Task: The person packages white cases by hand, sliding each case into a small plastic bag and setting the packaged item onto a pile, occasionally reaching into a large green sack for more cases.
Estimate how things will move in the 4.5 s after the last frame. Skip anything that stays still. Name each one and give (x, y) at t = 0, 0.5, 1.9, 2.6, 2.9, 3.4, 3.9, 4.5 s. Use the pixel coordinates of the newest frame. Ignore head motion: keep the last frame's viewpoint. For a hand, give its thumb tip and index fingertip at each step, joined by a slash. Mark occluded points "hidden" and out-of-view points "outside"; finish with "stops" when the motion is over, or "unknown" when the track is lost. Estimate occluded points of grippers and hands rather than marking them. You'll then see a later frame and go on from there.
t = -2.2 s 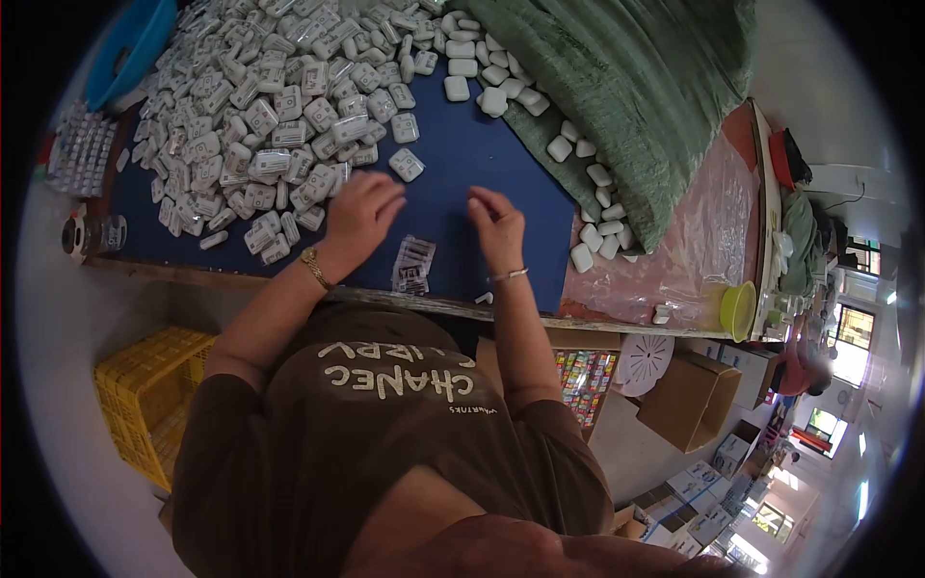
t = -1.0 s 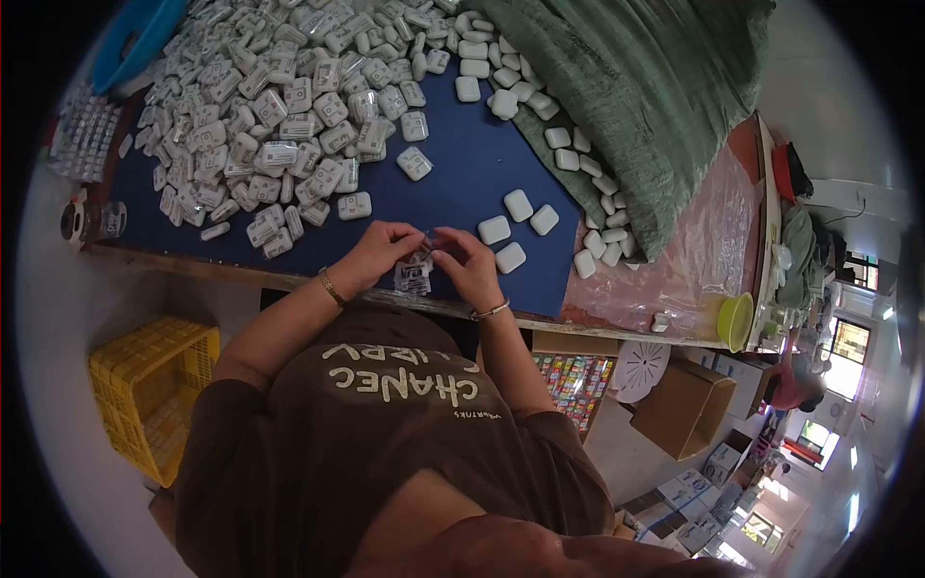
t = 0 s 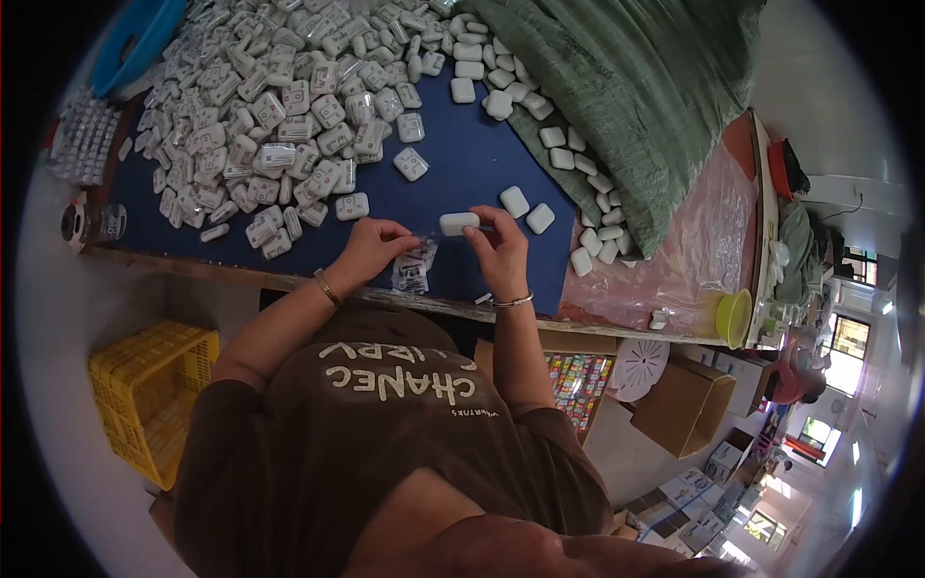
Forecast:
white case: (458, 224) (442, 233) (372, 185) stops
white case: (513, 201) (513, 201) (514, 200) (462, 228) (429, 264) (453, 231) (438, 234) (420, 235)
left hand: (414, 241)/(412, 243) (418, 241)/(421, 235) (421, 260)/(417, 248) (416, 280)/(409, 270) (413, 250)/(414, 252) (407, 237)/(410, 238) (411, 243)/(413, 238) (416, 240)/(421, 244)
right hand: (465, 231)/(473, 211) (450, 238)/(460, 222) (516, 221)/(520, 215) (463, 242)/(473, 215) (434, 272)/(434, 251) (458, 238)/(463, 217) (445, 239)/(446, 215) (429, 241)/(432, 221)

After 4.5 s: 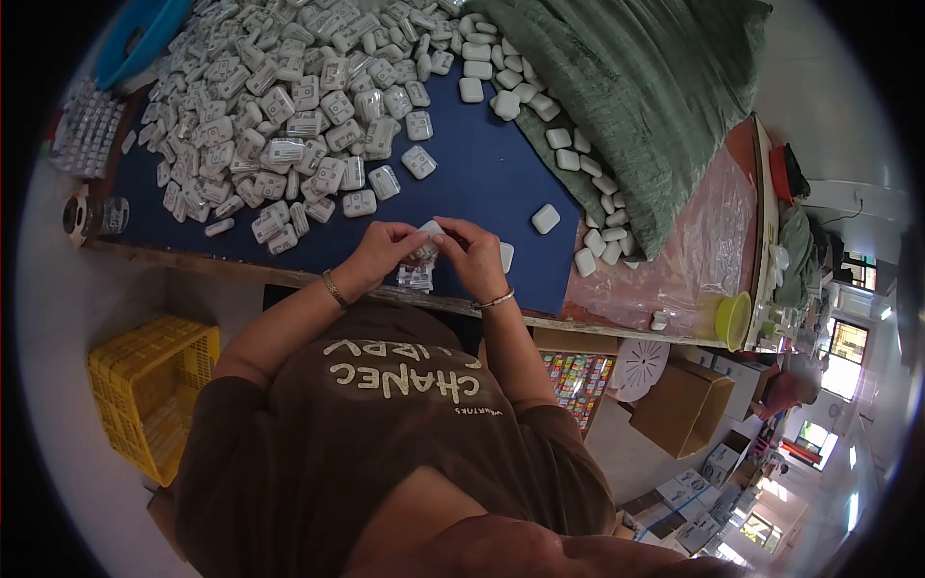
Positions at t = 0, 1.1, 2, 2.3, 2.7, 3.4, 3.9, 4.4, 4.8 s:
white case: (504, 257) (504, 257) (436, 250) (460, 229) (451, 230) (427, 235) (411, 235) (382, 235) (357, 235)
small clear plastic bag: hidden (431, 248) (429, 236) (428, 244) (430, 241) (424, 242) (411, 235) hidden hidden
left hand: (424, 238)/(429, 242) (425, 271)/(418, 258) (420, 232)/(428, 243) (416, 240)/(418, 240) (419, 243)/(420, 240) (426, 247)/(429, 246) (416, 231)/(419, 228) (420, 277)/(417, 262) (421, 275)/(414, 266)
right hand: (437, 238)/(441, 219) (516, 237)/(525, 228) (442, 255)/(449, 242) (464, 238)/(473, 223) (461, 235)/(467, 217) (439, 241)/(443, 227) (428, 246)/(430, 228) (477, 235)/(479, 223) (537, 220)/(559, 206)

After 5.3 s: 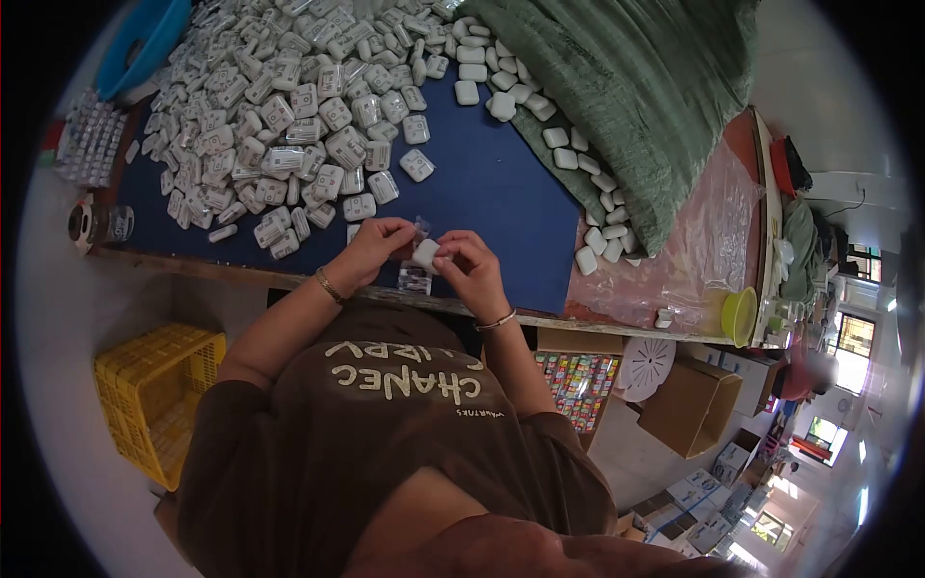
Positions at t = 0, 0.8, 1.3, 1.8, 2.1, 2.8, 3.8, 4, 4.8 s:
white case: (426, 254) (450, 224) (440, 236) (425, 234) (419, 239) hidden hidden hidden hidden
white case: (587, 260) (587, 260) (587, 260) (587, 260) (587, 260) (587, 260) (427, 259) (437, 246) (441, 235)
left hand: (411, 230)/(419, 234) (418, 242)/(417, 240) (426, 251)/(427, 238) (431, 250)/(432, 246) (424, 233)/(429, 235) (425, 273)/(422, 259) (416, 231)/(422, 239) (417, 227)/(427, 233) (419, 250)/(416, 244)
right hand: (435, 266)/(438, 250) (459, 226)/(460, 208) (448, 240)/(452, 222) (440, 237)/(444, 223) (430, 245)/(430, 225) (458, 238)/(458, 223) (427, 275)/(423, 249) (432, 255)/(437, 228) (447, 239)/(451, 219)

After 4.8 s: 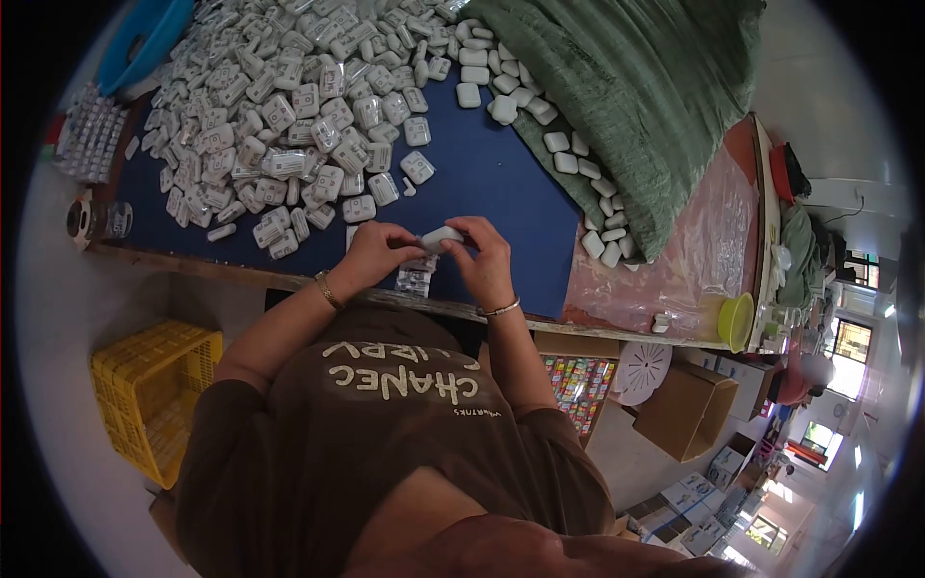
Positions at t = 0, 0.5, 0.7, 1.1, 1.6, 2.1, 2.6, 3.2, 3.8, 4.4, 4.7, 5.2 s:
white case: (441, 238) (431, 241) (426, 248) (416, 244) hidden hidden hidden hidden hidden hidden hidden hidden
stack of small plastic bags: (415, 277) (415, 277) (415, 277) (415, 277) (415, 277) (422, 265) (424, 260) (429, 252) (429, 242) (419, 240) (423, 242) (414, 237)
left hand: (418, 253)/(415, 247) (426, 253)/(426, 250) (430, 251)/(428, 254) (423, 240)/(427, 239) (412, 263)/(416, 247) (415, 284)/(418, 265) (414, 277)/(423, 253) (421, 272)/(421, 265) (416, 267)/(418, 262) stops
right hand: (447, 242)/(451, 223) (437, 243)/(447, 233) (436, 245)/(441, 232) (427, 249)/(428, 234) (444, 235)/(447, 223) (428, 283)/(437, 242) (434, 273)/(439, 237) (564, 102)/(573, 93) (455, 25)/(465, 16) (525, 79)/(539, 68) (467, 4)/outside (509, 68)/(527, 55)

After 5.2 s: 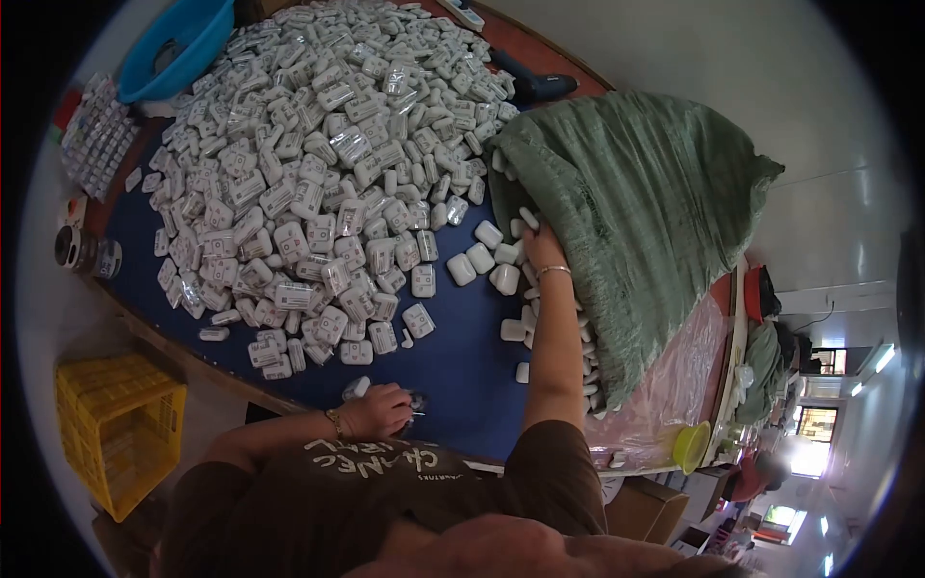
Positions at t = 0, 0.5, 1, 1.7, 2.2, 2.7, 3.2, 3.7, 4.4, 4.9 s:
white case: hidden hidden hidden (466, 376) (464, 403) (445, 416) (446, 421) (421, 420) (434, 409) (444, 411)
stack of small plastic bags: (413, 406) (415, 404) (412, 405) (411, 423) (410, 427) stops
left hand: (404, 419)/(407, 416) (404, 419)/(405, 417) (402, 422)/(401, 419) (406, 421)/(402, 419) (409, 423)/(407, 423) (408, 422)/(405, 416) (409, 406)/(405, 402) (412, 398)/(419, 400) (407, 412)/(405, 404) (405, 414)/(404, 405)
right hand: (523, 221)/(542, 205) (496, 147)/(521, 139) (526, 264)/(539, 249) (489, 361)/(497, 345) (464, 414)/(467, 397) (447, 420)/(452, 409) (448, 426)/(449, 413) (422, 429)/(431, 412) (441, 419)/(450, 400) (448, 425)/(457, 405)

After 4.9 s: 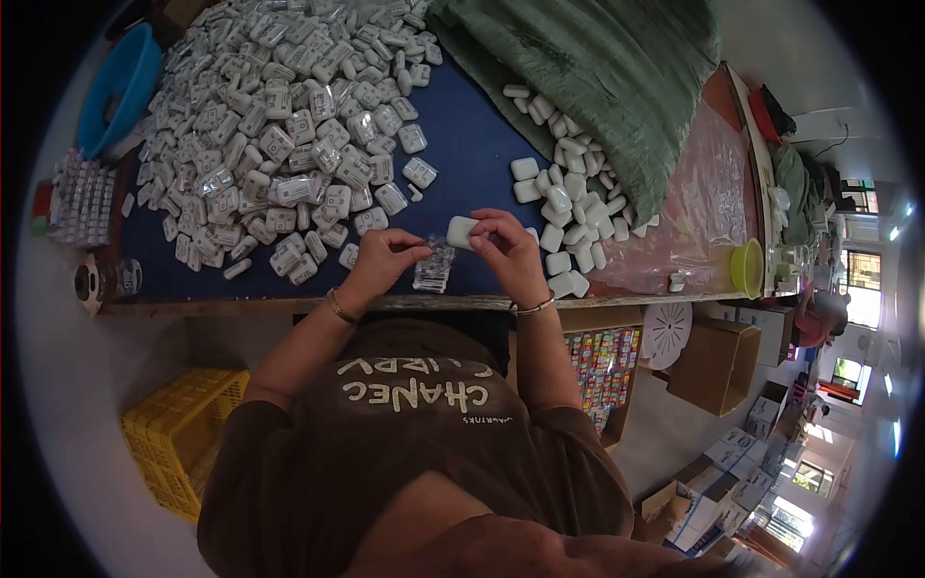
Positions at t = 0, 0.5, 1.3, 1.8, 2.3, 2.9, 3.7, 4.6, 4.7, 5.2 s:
white case: (464, 233) (452, 244) (427, 248) (423, 252) (414, 249) hidden hidden hidden hidden hidden
white case: (530, 236) (530, 236) (530, 236) (530, 236) (530, 236) (518, 242) (441, 251) (457, 235) (460, 235) (444, 239)
small clear plastic bag: (437, 246) (441, 248) (430, 249) (426, 253) (416, 249) hidden hidden hidden hidden hidden
small clear plastic bag: hidden hidden hidden hidden hidden (447, 251) (433, 236) (439, 246) stops
left hand: (429, 253)/(426, 248) (429, 256)/(427, 250) (426, 238)/(432, 246) (421, 238)/(430, 243) (407, 253)/(412, 247) (442, 265)/(433, 259) (421, 231)/(430, 237) (427, 246)/(427, 241) (428, 246)/(429, 241) (435, 249)/(438, 241)
right hand: (470, 241)/(472, 218) (463, 252)/(461, 225) (440, 255)/(438, 235) (435, 256)/(432, 235) (442, 256)/(438, 236) (510, 254)/(519, 228) (444, 256)/(450, 238) (463, 242)/(467, 219) (464, 243)/(469, 221) (449, 243)/(460, 229)

